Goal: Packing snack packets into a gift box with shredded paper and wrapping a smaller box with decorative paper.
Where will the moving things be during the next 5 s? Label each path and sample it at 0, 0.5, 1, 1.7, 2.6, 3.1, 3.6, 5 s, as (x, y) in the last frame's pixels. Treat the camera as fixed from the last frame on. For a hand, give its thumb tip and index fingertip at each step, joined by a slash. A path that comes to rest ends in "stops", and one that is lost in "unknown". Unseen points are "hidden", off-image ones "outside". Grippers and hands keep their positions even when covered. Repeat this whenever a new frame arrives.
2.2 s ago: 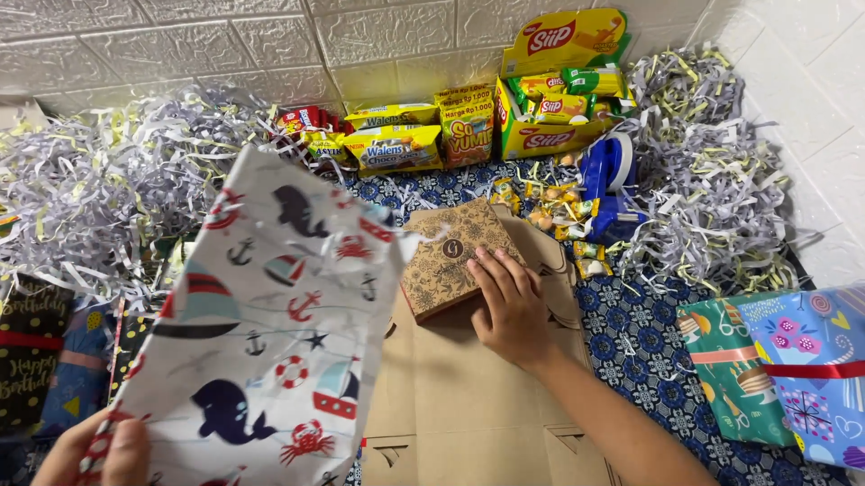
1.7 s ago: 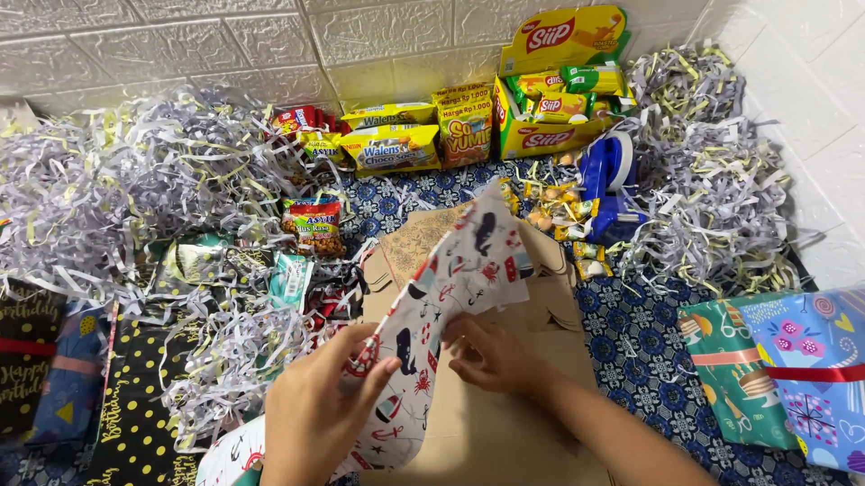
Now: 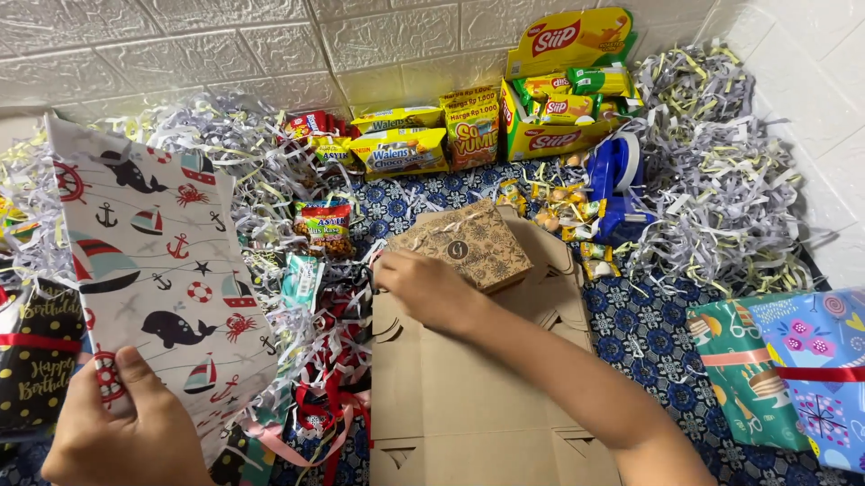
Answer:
nautical-print wrapping paper: (165, 277) (188, 275) (222, 306) (146, 309) (452, 342) (456, 355) (440, 336) (391, 339)
small brown floral box: (462, 250) (462, 250) (462, 250) (462, 250) (462, 250) (462, 250) (462, 250) (488, 241)
left hand: (122, 346)/(104, 367) (118, 387)/(127, 388) (156, 374)/(150, 390) (64, 436)/(78, 471) (453, 364)/(447, 296) (477, 370)/(435, 318) (367, 327)/(363, 275) (273, 329)/(283, 318)
right hand: (406, 280)/(387, 288) (299, 247)/(293, 210) (326, 210)/(325, 196) (310, 325)/(306, 300) (443, 306)/(466, 325) (446, 313)/(453, 329) (464, 299)/(465, 296) (497, 240)/(504, 219)

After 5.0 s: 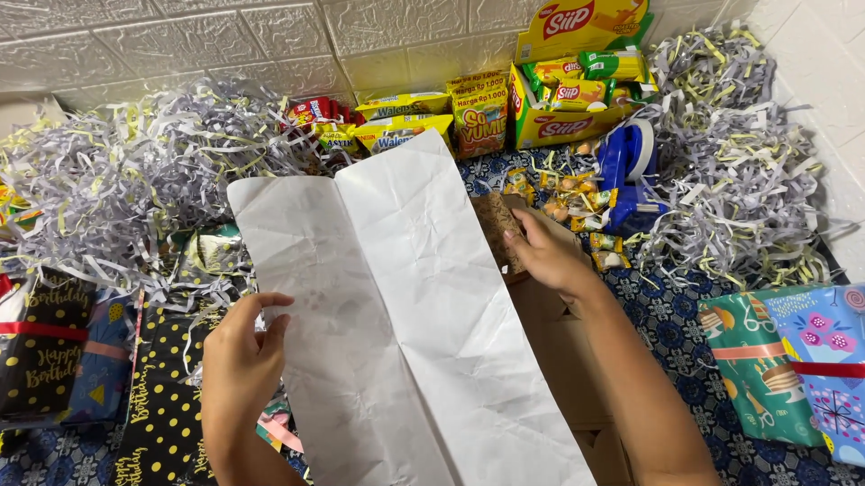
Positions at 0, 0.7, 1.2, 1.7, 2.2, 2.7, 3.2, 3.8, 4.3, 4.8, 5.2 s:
nautical-print wrapping paper: (399, 331) (434, 312) (476, 327) (500, 332) (492, 359) (492, 370) (487, 311) (482, 274) stops
small brown floral box: (500, 232) (579, 189) (614, 170) (507, 270) (502, 292) (495, 308) (493, 284) stops
left hand: (280, 321)/(289, 309) (319, 280)/(327, 268) (372, 283)/(367, 269) (423, 290)/(392, 238) (412, 295)/(399, 253) (399, 283)/(386, 255) (396, 288)/(393, 253) (391, 278)/(371, 239) (407, 280)/(393, 261) stops
right hand: (507, 231)/(513, 210) (642, 177)/(642, 161) (688, 168)/(691, 143) (573, 250)/(563, 237) (555, 275)/(553, 252) (545, 290)/(543, 262) (562, 245)/(563, 220) (558, 207)/(546, 194) (506, 246)/(513, 199) (534, 334)/(499, 280) (550, 327)/(507, 284)

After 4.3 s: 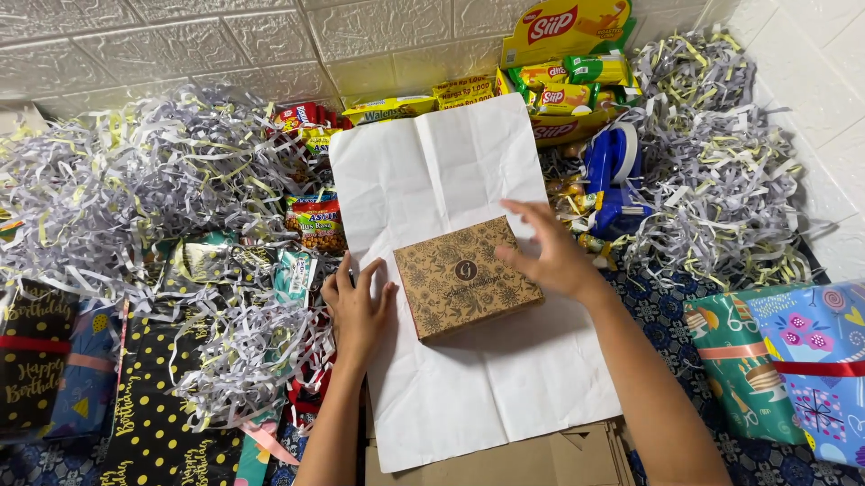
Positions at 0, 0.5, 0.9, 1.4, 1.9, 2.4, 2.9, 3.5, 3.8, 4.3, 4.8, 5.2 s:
black ribbon loop: hidden hidden hidden (379, 296) (370, 295) (370, 295) (369, 288) (347, 298) (334, 304) (305, 318) stops
left hand: (394, 286)/(380, 266) (390, 285)/(378, 266) (391, 285)/(378, 267) (340, 296)/(357, 269) (294, 291)/(277, 270) (456, 343)/(466, 303) (397, 314)/(400, 286) (335, 299)/(330, 275) (329, 289)/(313, 262) (462, 336)/(464, 292) (459, 329)/(466, 293) (461, 333)/(458, 302)
right hand: (491, 251)/(497, 203) (519, 339)/(484, 285) (536, 331)/(492, 289) (535, 328)/(490, 286) (536, 329)/(496, 287) (527, 326)/(491, 280) (503, 334)/(492, 288) (506, 333)/(494, 290) (507, 331)/(495, 291) (506, 331)/(490, 284) (483, 474)/(479, 425) (486, 428)/(493, 434)

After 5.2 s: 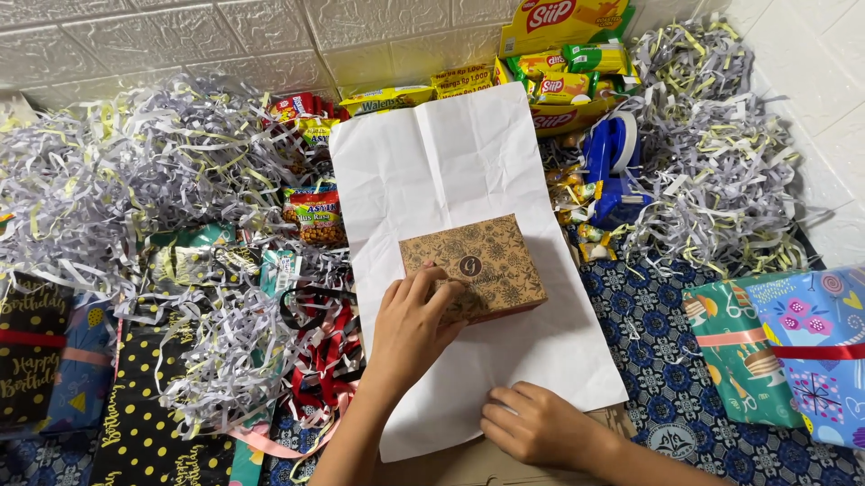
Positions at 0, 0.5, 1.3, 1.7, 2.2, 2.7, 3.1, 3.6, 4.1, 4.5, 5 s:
nautical-print wrapping paper: (466, 270) (463, 247) (458, 240) (462, 246) (461, 243) (461, 218) stops
small brown floral box: (472, 271) (470, 273) (466, 271) (469, 267) (465, 259) (461, 216) stops
left hand: (461, 322)/(458, 291) (403, 293)/(439, 292) (433, 346)/(446, 292) (425, 321)/(437, 287) (422, 311)/(433, 283) (361, 321)/(386, 308) (364, 314)/(368, 314) (364, 300)/(361, 320) (380, 275)/(384, 305) (363, 262)/(333, 237) (472, 268)/(453, 221)
right hand: (488, 416)/(495, 422) (475, 345)/(489, 356) (470, 329)/(474, 324) (520, 365)/(501, 377) (508, 354)/(499, 371) (472, 269)/(476, 273) (579, 325)/(613, 323) (608, 260)/(603, 281) (505, 334)/(491, 307) (460, 333)/(452, 292) (451, 317)/(459, 287)

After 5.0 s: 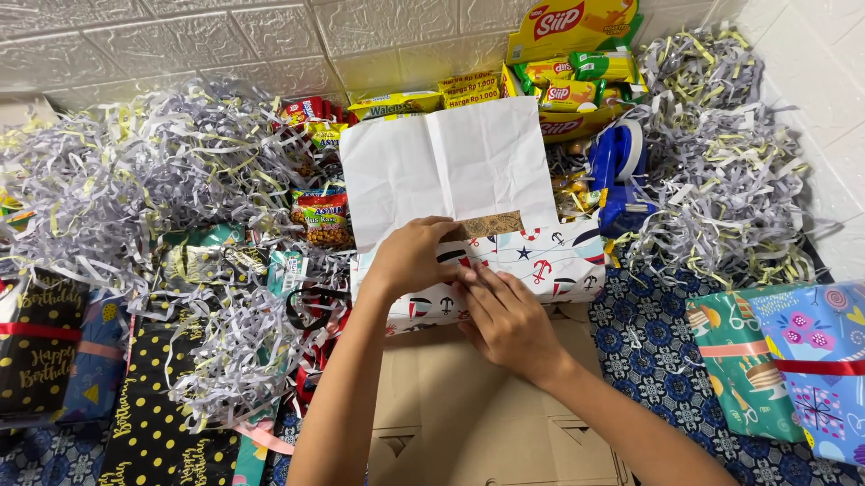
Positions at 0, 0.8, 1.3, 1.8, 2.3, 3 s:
left hand: (474, 274)/(456, 226) (448, 280)/(451, 231) (492, 306)/(473, 263) (494, 299)/(476, 265) stops
right hand: (452, 321)/(461, 292) (473, 302)/(476, 268) (492, 292)/(486, 255) (588, 223)/(581, 243) (613, 256)/(595, 290) (435, 154)/(428, 119)

